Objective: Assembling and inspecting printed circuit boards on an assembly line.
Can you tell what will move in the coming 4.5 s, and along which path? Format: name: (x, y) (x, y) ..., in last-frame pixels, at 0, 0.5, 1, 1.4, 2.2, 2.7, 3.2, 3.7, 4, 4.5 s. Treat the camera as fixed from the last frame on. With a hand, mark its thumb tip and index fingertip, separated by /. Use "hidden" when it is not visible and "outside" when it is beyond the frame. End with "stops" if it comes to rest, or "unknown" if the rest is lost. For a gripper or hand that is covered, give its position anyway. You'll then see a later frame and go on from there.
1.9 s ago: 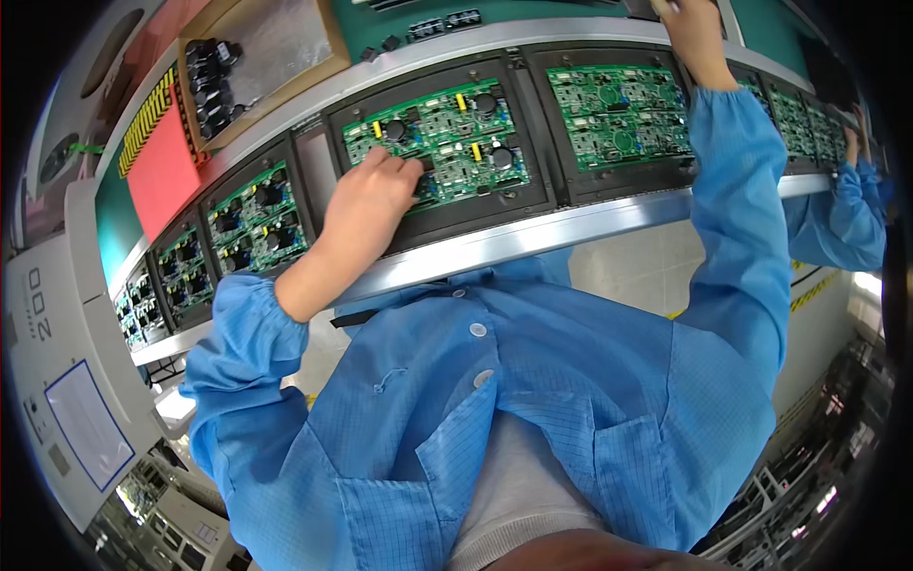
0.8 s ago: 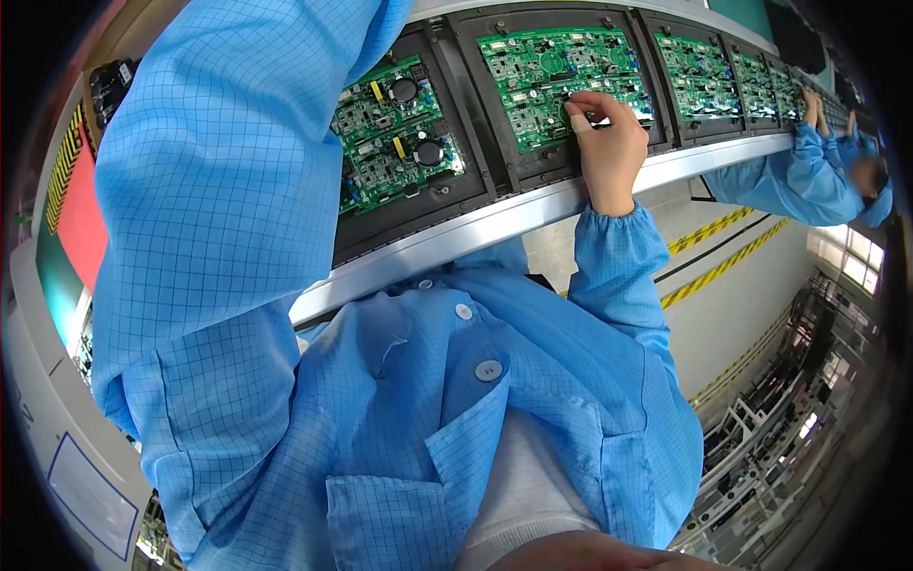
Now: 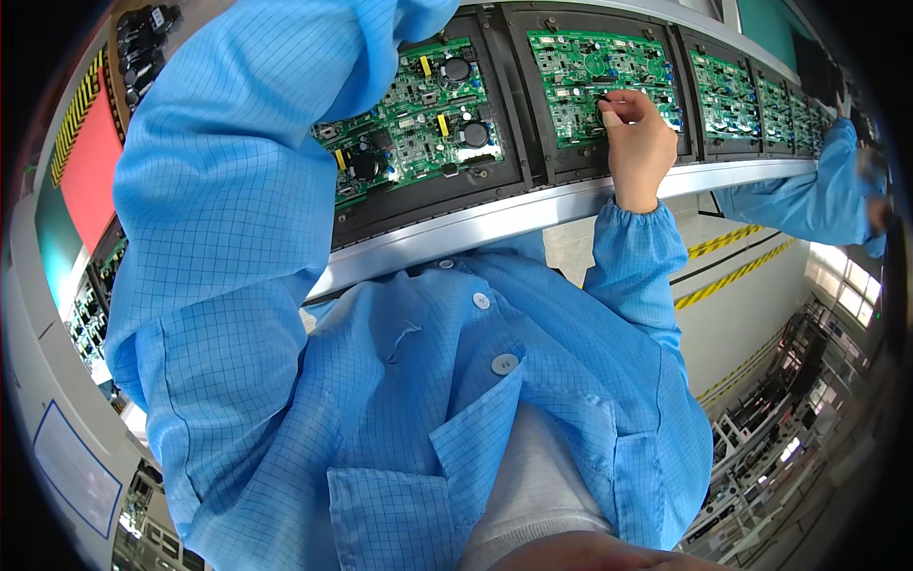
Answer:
tiny electronic component: hidden (562, 107) (467, 170) (671, 93) (661, 102) (662, 106) (664, 106) (665, 105) (658, 103) hidden
left hand: outside (539, 119)/(544, 106) (459, 175)/(462, 163) (381, 222)/(392, 211) (393, 238)/(406, 228) (397, 237)/(411, 227) (404, 238)/(417, 226) (410, 239)/(424, 226) (411, 235)/(426, 224) (379, 147)/(405, 134)
right hand: (604, 106)/(612, 96) (573, 129)/(576, 110) (477, 181)/(474, 162) (666, 99)/(673, 93) (662, 106)/(670, 101) (664, 108)/(670, 103) (665, 108)/(671, 104) (666, 110)/(671, 106) (664, 104)/(669, 101) (680, 46)/(683, 34)

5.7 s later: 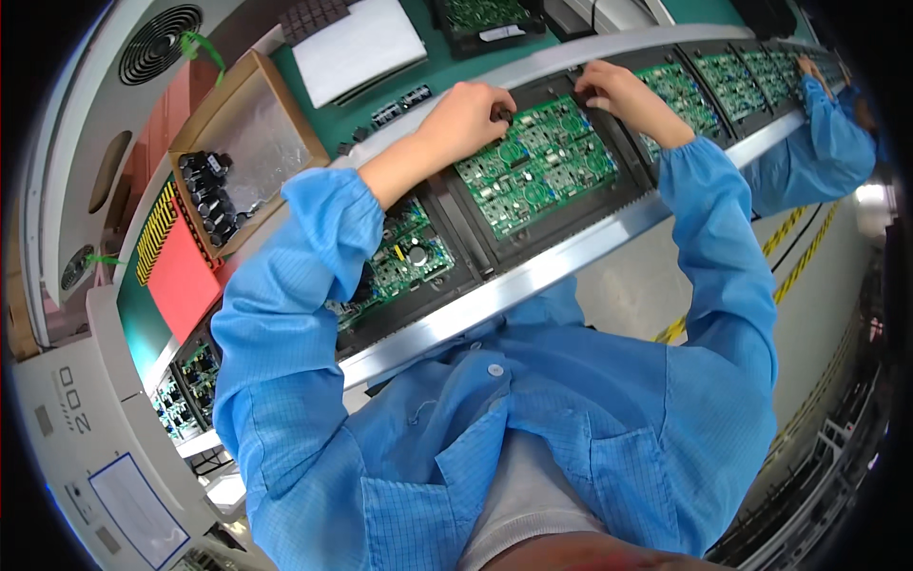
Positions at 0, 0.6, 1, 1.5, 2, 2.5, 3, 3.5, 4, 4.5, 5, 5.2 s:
yellow box capacitors: hidden hidden hidden hidden hidden hidden hidden (169, 229) (163, 227) (433, 157) (469, 158) (467, 158)
yellow box capacitors: hidden hidden hidden hidden hidden hidden hidden (176, 208) (311, 160) (558, 118) (548, 124) (550, 124)
small black block components: (501, 114) (511, 129) (540, 153) hidden hidden hidden hidden hidden hidden hidden hidden hidden
small black block components: (585, 94) (574, 98) (578, 99) (601, 138) (600, 137) (605, 136) hidden hidden hidden hidden hidden hidden
left hand: (503, 124)/(510, 107) (506, 135)/(509, 123) (539, 165)/(548, 147) (530, 177)/(531, 168) (537, 172)/(539, 160) (412, 215)/(411, 213) (176, 212)/(168, 205) (183, 214)/(173, 209) (170, 219)/(159, 215) (449, 166)/(445, 144) (471, 167)/(473, 150) (468, 166)/(471, 149)
right hand: (591, 104)/(581, 87) (581, 104)/(571, 91) (586, 110)/(574, 98) (604, 145)/(598, 132) (608, 141)/(600, 130) (620, 139)/(613, 131) (299, 181)/(279, 177) (185, 199)/(182, 198) (335, 149)/(309, 139) (558, 123)/(546, 102) stops

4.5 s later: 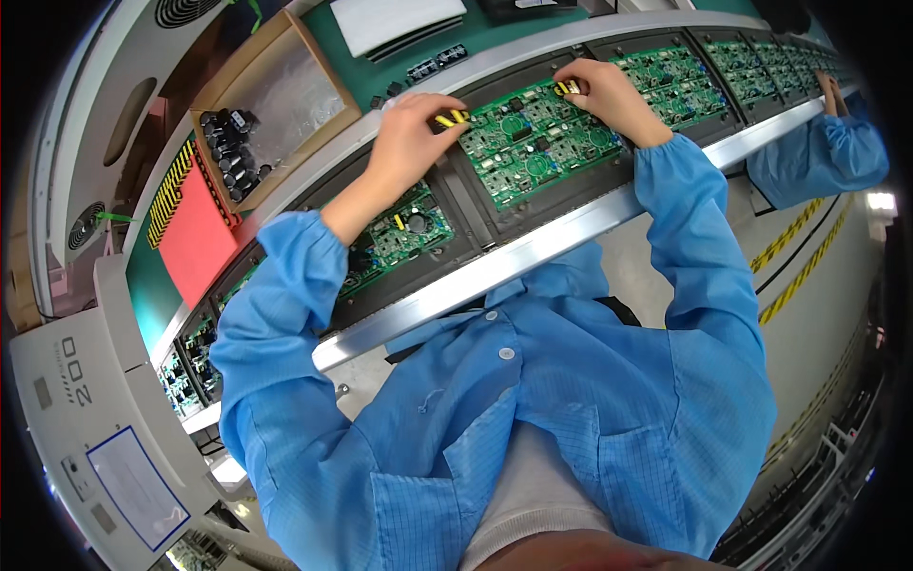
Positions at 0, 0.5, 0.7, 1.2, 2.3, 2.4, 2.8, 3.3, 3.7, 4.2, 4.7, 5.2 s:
black cylindrical capacitor: hidden hidden hidden hidden hidden hidden hidden hidden hidden hidden (265, 146) (499, 119)
black cylindrical capacitor: hidden hidden hidden hidden hidden hidden hidden hidden hidden (292, 148) (537, 38) (577, 100)
yellow box capacitors: (449, 118) (483, 123) (481, 123) (507, 147) (510, 166) stops
yellow box capacitors: (569, 87) (558, 94) (560, 92) (584, 130) (577, 136) stops
left hand: (464, 128)/(460, 107) (485, 132)/(487, 116) (482, 131)/(485, 115) (514, 156)/(516, 141) (489, 152)/(498, 143) (479, 150)/(488, 141) (423, 165)/(433, 153) (308, 208)/(314, 195) (247, 179)/(248, 158) (253, 182)/(256, 164) (263, 147)/(263, 127) (502, 130)/(510, 103)
right hand: (569, 93)/(558, 73) (561, 99)/(551, 79) (567, 95)/(556, 77) (587, 138)/(579, 117) (833, 446)/(827, 440) (837, 449)/(833, 444) (822, 379)/(819, 383) (608, 286)/(613, 289) (255, 221)/(256, 214) (277, 148)/(282, 139) (542, 41)/(528, 25) (582, 105)/(567, 88)

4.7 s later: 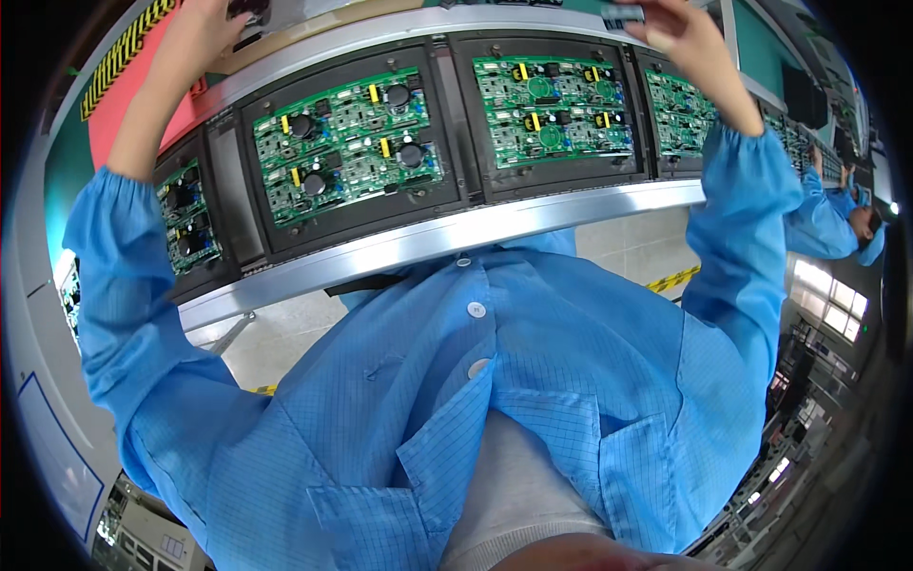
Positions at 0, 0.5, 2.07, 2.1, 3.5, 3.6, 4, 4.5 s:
black cylindrical capacitor: (248, 11) (540, 67) (540, 77) stops
black cylindrical capacitor: (622, 16) (605, 81) (607, 74) (609, 77) (621, 84) stops
black cylindrical capacitor: hidden hidden hidden hidden (555, 108) (561, 107) (547, 125) (551, 132)
left hand: (244, 14)/outside (532, 78)/(551, 57) outside outside (552, 104)/(548, 100) (557, 116)/(562, 106) (531, 138)/(551, 114) (533, 143)/(551, 123)
right hand: (629, 22)/(621, 2) (608, 88)/(602, 68) (618, 85)/(616, 66) (620, 84)/(617, 66) (624, 129)/(623, 110) (617, 137)/(616, 116) (599, 130)/(607, 111) (598, 128)/(610, 110)

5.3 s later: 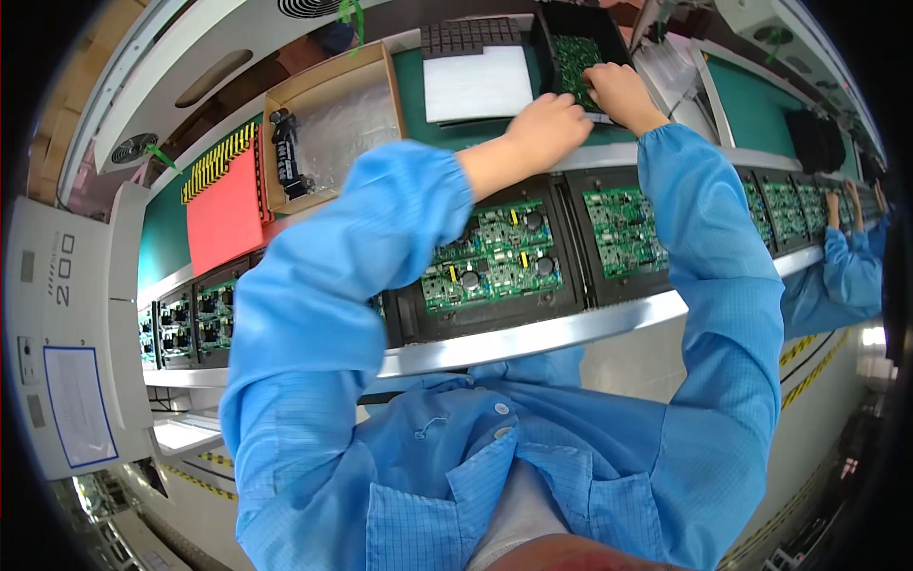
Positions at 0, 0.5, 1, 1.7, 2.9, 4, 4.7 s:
left hand: (571, 134)/(575, 131) (591, 102)/(593, 105) (602, 99)/(604, 101) (616, 235)/(617, 229) (608, 249)/(610, 247) (605, 250)/(615, 250) (605, 248)/(618, 247)
right hand: (590, 86)/(588, 80) (603, 76)/(603, 75) (613, 66)/(609, 61) (687, 242)/(686, 235) (680, 239)/(684, 230) (704, 242)/(706, 235) (706, 240)/(708, 233)

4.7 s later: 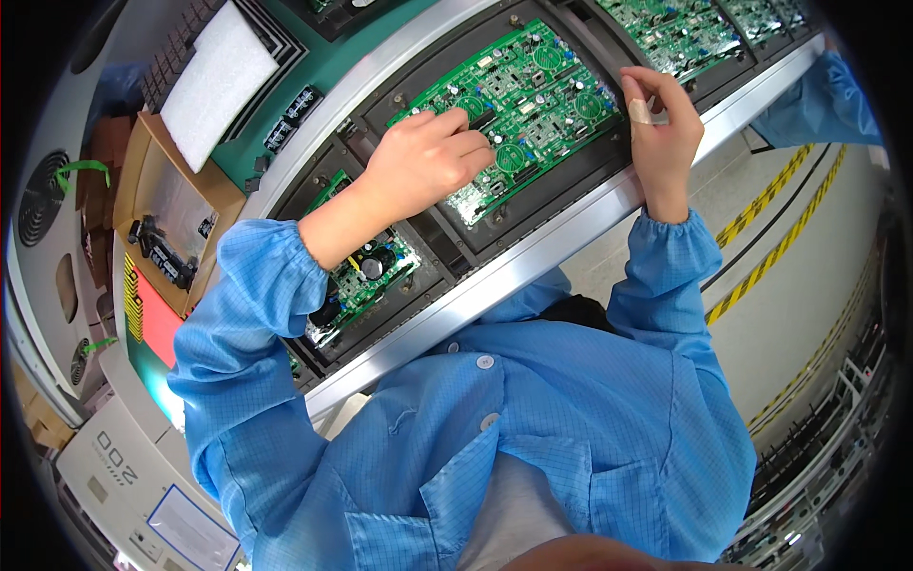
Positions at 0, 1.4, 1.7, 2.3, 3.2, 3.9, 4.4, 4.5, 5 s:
small black block components: hidden hidden hidden (475, 71) (512, 116) hidden hidden hidden hidden
small black block components: hidden (203, 37) outside (559, 29) (589, 76) (590, 70) (597, 66) hidden hidden
left hand: (466, 163)/(485, 151) (198, 58)/(189, 42) (218, 54)/(199, 37) (462, 75)/(471, 57) (500, 121)/(518, 107) (514, 119)/(514, 120) (263, 215)/(263, 202) (185, 255)/(176, 243) (145, 285)/(136, 280)
right hand: (627, 81)/(626, 68) (212, 33)/(195, 28) outside (567, 33)/(550, 19) (600, 81)/(588, 64) (602, 73)/(588, 58) (614, 67)/(603, 58) (574, 51)/(560, 42) (154, 289)/(141, 282)

